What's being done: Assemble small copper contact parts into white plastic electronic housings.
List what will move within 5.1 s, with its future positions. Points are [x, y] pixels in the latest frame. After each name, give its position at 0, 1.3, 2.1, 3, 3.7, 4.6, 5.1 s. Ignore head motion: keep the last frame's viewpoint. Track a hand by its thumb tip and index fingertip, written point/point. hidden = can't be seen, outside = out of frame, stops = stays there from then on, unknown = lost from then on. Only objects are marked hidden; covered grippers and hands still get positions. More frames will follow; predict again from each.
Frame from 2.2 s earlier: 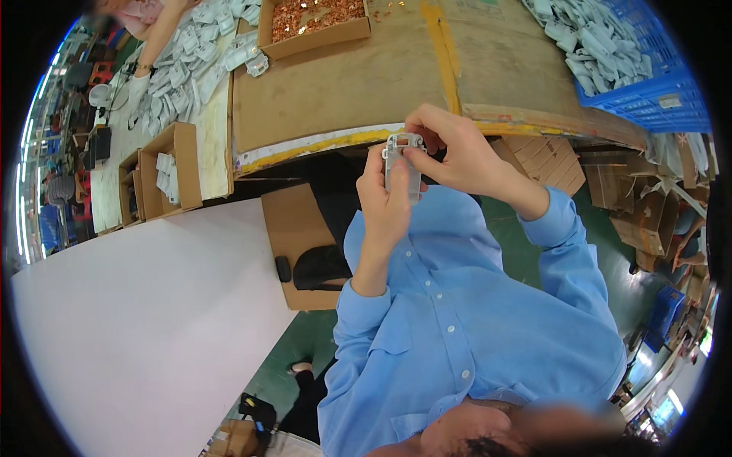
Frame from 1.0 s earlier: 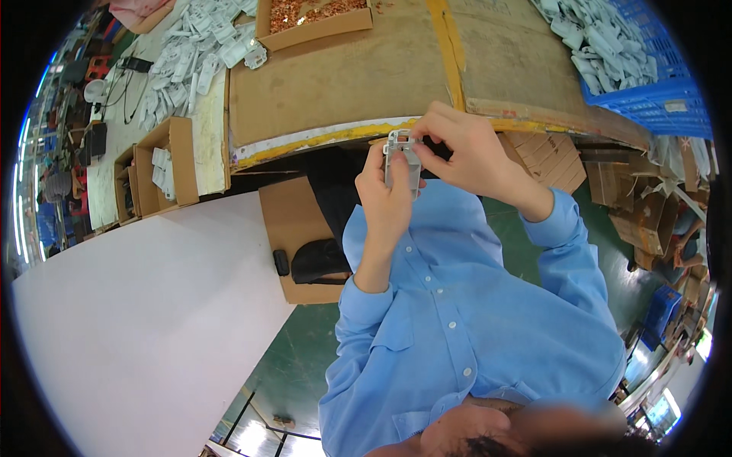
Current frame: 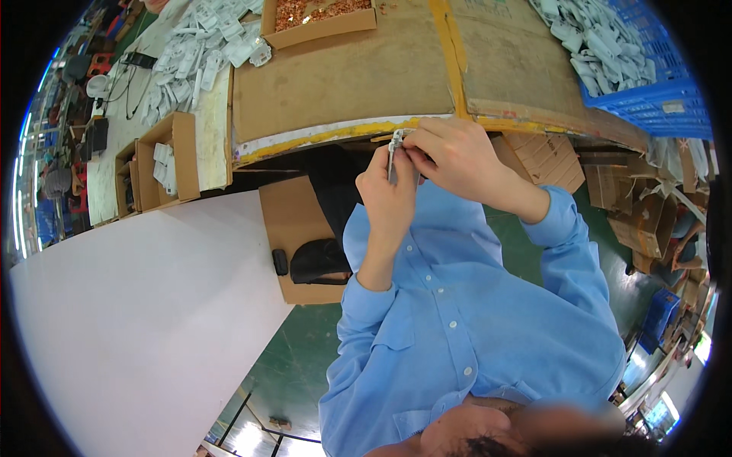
white plastic housing: [398, 155] [400, 159] [373, 152] [339, 162] stops
small copper contact: hidden [404, 134] outside hidden hidden hidden hidden
left hand: [402, 148]/[410, 153] [388, 159]/[405, 145] [358, 151]/[376, 137] [327, 163]/[342, 149] stops
right hand: [414, 153]/[418, 148] [418, 139]/[418, 131] outside outside outside stops

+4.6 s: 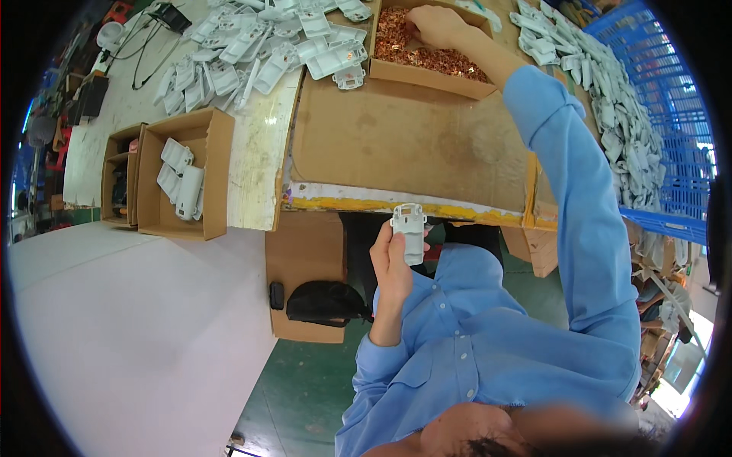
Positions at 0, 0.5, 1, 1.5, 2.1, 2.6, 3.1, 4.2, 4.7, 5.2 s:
white plastic housing: [409, 233] [409, 232] [436, 240] [453, 256] [464, 259] [460, 256] [465, 256] [484, 268] [482, 269] [481, 263]
small copper contact: hidden hidden hidden [498, 159] hidden hidden [500, 186] [490, 248] hidden hidden
left hand: [398, 233]/[412, 220] [398, 231]/[412, 218] [422, 235]/[437, 221] [437, 247]/[448, 233] [451, 251]/[459, 236] [448, 250]/[459, 235] [452, 254]/[463, 234] [472, 266]/[475, 239] [475, 260]/[475, 250] [477, 257]/[479, 246]
right hand: [416, 31]/[414, 26] [418, 31]/[417, 25] [503, 155]/[501, 147] [516, 160]/[518, 151] [496, 153]/[494, 150] [494, 152]/[495, 145] [506, 181]/[507, 178] [487, 252]/[495, 241] [489, 262]/[500, 250] [490, 259]/[498, 248]

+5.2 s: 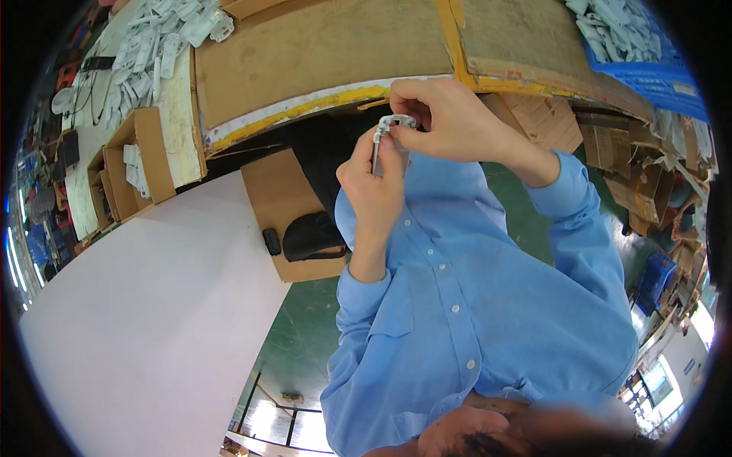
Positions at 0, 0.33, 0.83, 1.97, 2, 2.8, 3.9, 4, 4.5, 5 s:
white plastic housing: [389, 141] [389, 142] [391, 143] [376, 116] [362, 108] [204, 39] stops
white plastic housing: hidden hidden hidden hidden hidden hidden outside outside outside [350, 144]
left hand: [390, 136]/[394, 125] [395, 139]/[394, 128] [395, 141]/[394, 127] [360, 126]/[361, 125] [350, 121]/[353, 121] [204, 57]/[192, 59] [340, 129]/[323, 117] [348, 127]/[330, 113] [353, 155]/[343, 134] [354, 145]/[358, 134]
right hand: [401, 133]/[413, 118] [404, 134]/[410, 119] [403, 139]/[410, 121] [417, 84]/[433, 82] [423, 72]/[440, 75] [454, 32]/[461, 46] unknown

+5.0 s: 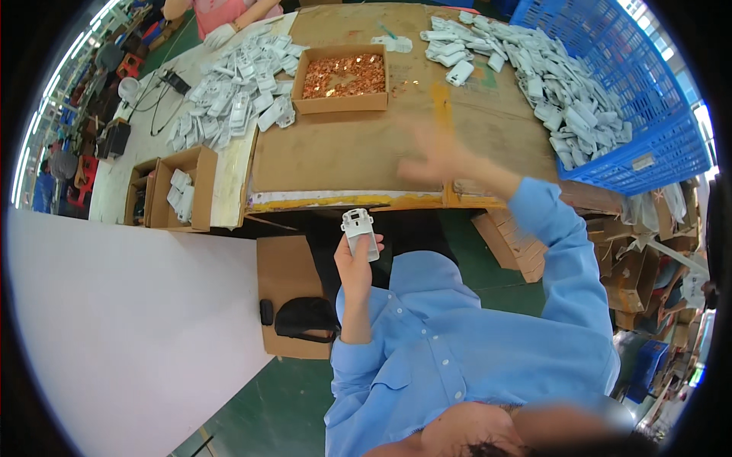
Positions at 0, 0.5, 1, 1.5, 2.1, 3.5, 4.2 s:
white plastic housing: [360, 233] [353, 236] [353, 240] [337, 248] [347, 243] [403, 243] [411, 242]
white plastic housing: [460, 73] [503, 80] [511, 89] stops
left hand: [363, 234]/[368, 227] [354, 235]/[359, 227] [356, 239]/[358, 230] [338, 247]/[342, 239] [349, 241]/[352, 233] [403, 250]/[401, 228] [410, 252]/[410, 227]
right hand: [406, 169]/[397, 123] [486, 86]/[490, 79] [392, 64]/[388, 58] [347, 73]/[350, 72] [348, 70]/[352, 67] [426, 238]/[423, 233] [416, 235]/[420, 230]

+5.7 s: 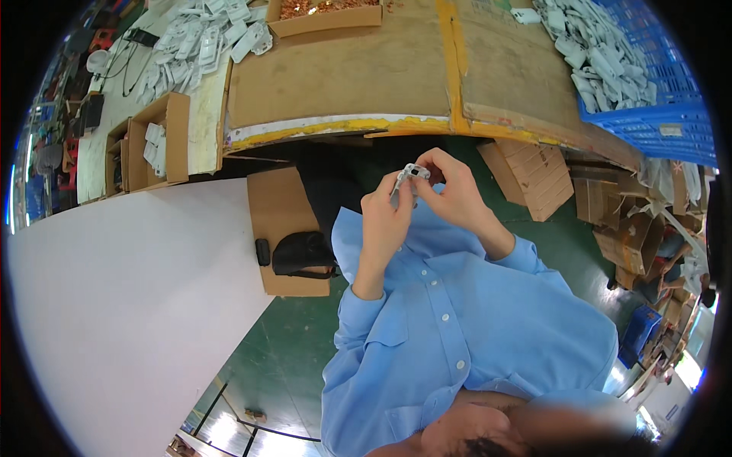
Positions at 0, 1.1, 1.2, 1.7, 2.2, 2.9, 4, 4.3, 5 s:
left hand: [409, 183]/[411, 176] [411, 184]/[413, 178] [411, 185]/[413, 179] [411, 187]/[410, 179] [413, 190]/[412, 181] [394, 184]/[391, 178] [260, 64]/[253, 63] [311, 71]/[310, 69] [319, 69]/[316, 67]
right hand: [417, 180]/[420, 169] [417, 180]/[427, 176] [417, 181]/[426, 176] [417, 182]/[423, 174] [416, 186]/[424, 176] [427, 160]/[430, 150] [473, 83]/[476, 83] [505, 30]/[521, 20] [511, 18]/[521, 18]

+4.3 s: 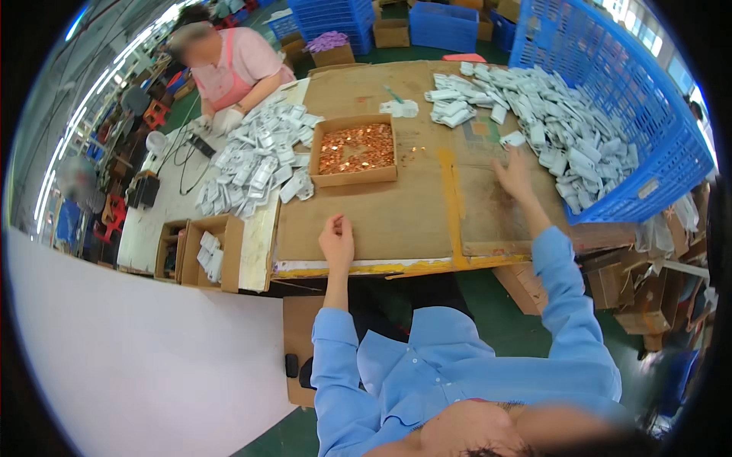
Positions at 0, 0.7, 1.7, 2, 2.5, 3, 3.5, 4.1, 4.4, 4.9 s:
white plastic housing: [512, 139] [508, 141] [345, 216] [341, 214] [339, 215] [341, 218] [341, 217] [342, 222] [384, 244] [414, 270]
left hand: [344, 218]/[342, 216] [350, 217]/[347, 215] [347, 218]/[347, 219] [344, 219]/[338, 212] [347, 225]/[327, 208] [348, 226]/[329, 207] [349, 227]/[331, 207] [350, 226]/[334, 211] [394, 245]/[389, 231] [421, 272]/[414, 254]
right hand: [495, 161]/[508, 145] [501, 145]/[509, 141] [347, 190]/[346, 183] [361, 139]/[359, 136] [353, 146]/[356, 141] [353, 148]/[357, 140] [353, 149]/[356, 144] [357, 190]/[361, 188] [397, 242]/[400, 236] [420, 265]/[422, 259]

